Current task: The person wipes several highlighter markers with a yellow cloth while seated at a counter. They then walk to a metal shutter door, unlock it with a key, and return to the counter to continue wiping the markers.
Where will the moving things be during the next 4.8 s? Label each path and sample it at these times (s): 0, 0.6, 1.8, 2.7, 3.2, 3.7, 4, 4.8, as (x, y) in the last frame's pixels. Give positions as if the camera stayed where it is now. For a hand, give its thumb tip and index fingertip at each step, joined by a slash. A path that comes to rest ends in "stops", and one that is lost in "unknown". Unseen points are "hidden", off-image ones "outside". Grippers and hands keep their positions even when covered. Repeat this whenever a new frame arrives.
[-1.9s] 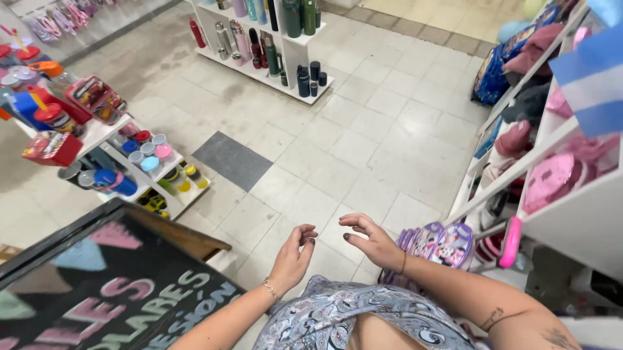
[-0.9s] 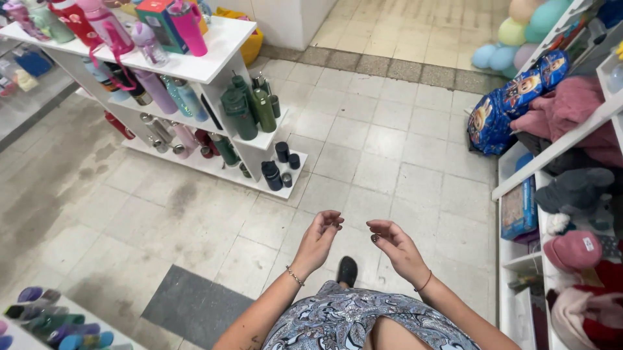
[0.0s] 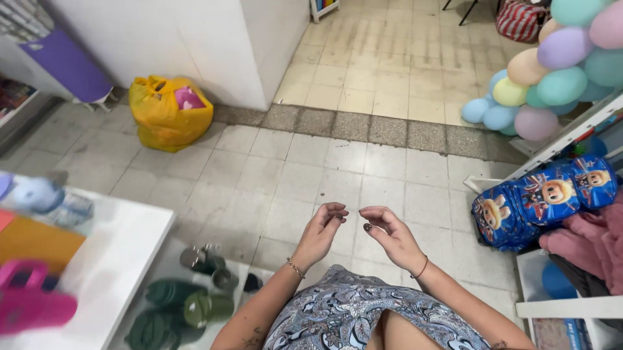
left hand: (338, 219)/(343, 207) (337, 55)/(339, 51) outside outside outside outside outside outside
right hand: (364, 227)/(360, 214) (355, 54)/(351, 48) outside outside outside outside outside outside

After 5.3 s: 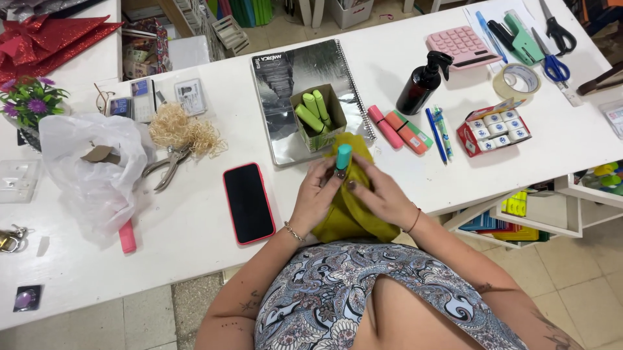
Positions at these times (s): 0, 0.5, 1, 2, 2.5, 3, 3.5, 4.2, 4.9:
yellow cloth: (352, 199) (359, 202) (360, 201) (356, 209) (353, 211) (355, 204) (360, 202) (354, 202) (362, 211)
teal highlighter: (343, 161) (358, 178) (343, 178) (329, 174) (316, 177) (328, 180) (340, 182) (334, 187) (353, 194)
left hand: (339, 175)/(340, 161) (351, 186)/(346, 175) (350, 186)/(342, 175) (323, 170)/(318, 161) (302, 160)/(312, 150) (343, 185)/(348, 183) (357, 194)/(342, 168) (341, 187)/(340, 176) (354, 197)/(357, 183)
right hand: (357, 184)/(354, 157) (352, 194)/(357, 176) (348, 200)/(352, 164) (353, 198)/(352, 185) (348, 194)/(353, 192) (354, 182)/(348, 162) (364, 172)/(356, 163) (353, 186)/(350, 167) (367, 188)/(358, 183)

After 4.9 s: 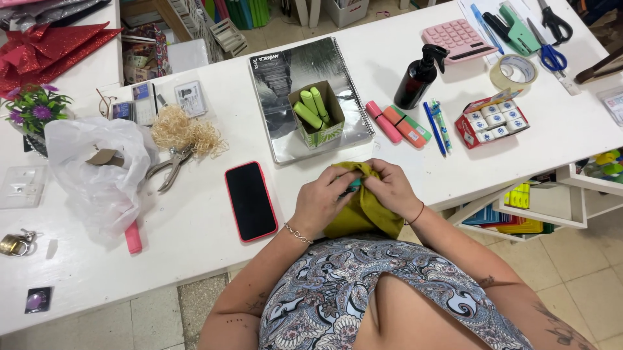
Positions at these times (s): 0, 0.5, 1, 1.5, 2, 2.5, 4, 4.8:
yellow cloth: (362, 204) (362, 201) (359, 196) (357, 197) (356, 200) (345, 211) (356, 200) (355, 203)
teal highlighter: (352, 186) (349, 184) (346, 179) (336, 175) (327, 182) (324, 163) (344, 166) (335, 181)
left hand: (354, 190)/(356, 175) (356, 187)/(357, 170) (356, 183)/(356, 163) (347, 181)/(338, 161) (348, 186)/(338, 169) (338, 165)/(323, 149) (351, 178)/(342, 154) (347, 187)/(336, 150)
right hand: (366, 181)/(358, 176) (363, 177)/(358, 177) (365, 175)/(352, 166) (359, 171)/(352, 165) (355, 172)/(347, 168) (339, 195)/(327, 182) (360, 162)/(359, 153) (346, 181)/(344, 170)

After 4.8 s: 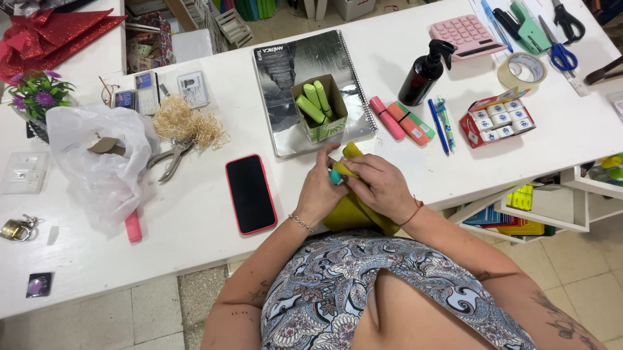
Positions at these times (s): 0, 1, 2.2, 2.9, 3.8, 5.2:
teal highlighter: (336, 176) (318, 147) (332, 100) (322, 108) (322, 108) hidden
left hand: (348, 182)/(337, 145) (315, 161)/(305, 150) (317, 163)/(316, 154) (318, 164)/(319, 156) (307, 207)/(302, 196) outside
right hand: (347, 176)/(345, 165) (355, 156)/(356, 140) (327, 85)/(334, 83) (330, 115)/(331, 111) (345, 200)/(341, 175) outside

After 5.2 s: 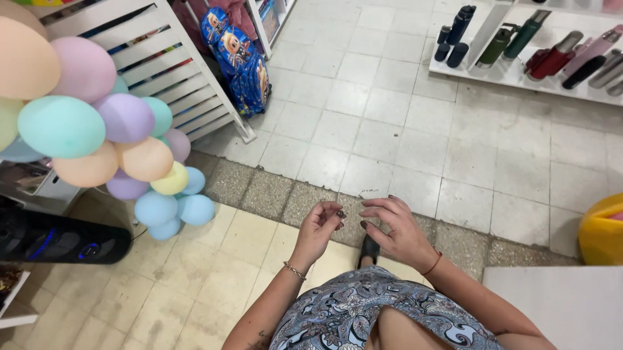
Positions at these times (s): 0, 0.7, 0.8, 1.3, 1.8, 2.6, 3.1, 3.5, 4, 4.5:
left hand: (341, 215)/(340, 207) (334, 31)/(334, 30) (331, 8)/(331, 8) outside outside outside outside outside outside outside
right hand: (366, 224)/(360, 215) (362, 15)/(359, 9) outside outside outside outside outside outside outside outside

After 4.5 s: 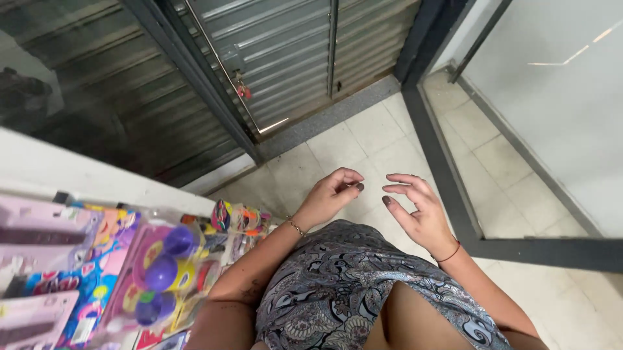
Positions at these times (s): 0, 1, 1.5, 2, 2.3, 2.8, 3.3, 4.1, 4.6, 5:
left hand: (358, 193)/(362, 180) (343, 10)/(341, 8) outside (336, 5)/outside (388, 38)/(395, 38) (487, 159)/(494, 164) (556, 339)/(553, 348) outside outside outside
right hand: (386, 201)/(384, 192) (359, 0)/outside outside outside (397, 29)/(401, 19) (498, 163)/(507, 159) outside outside outside outside

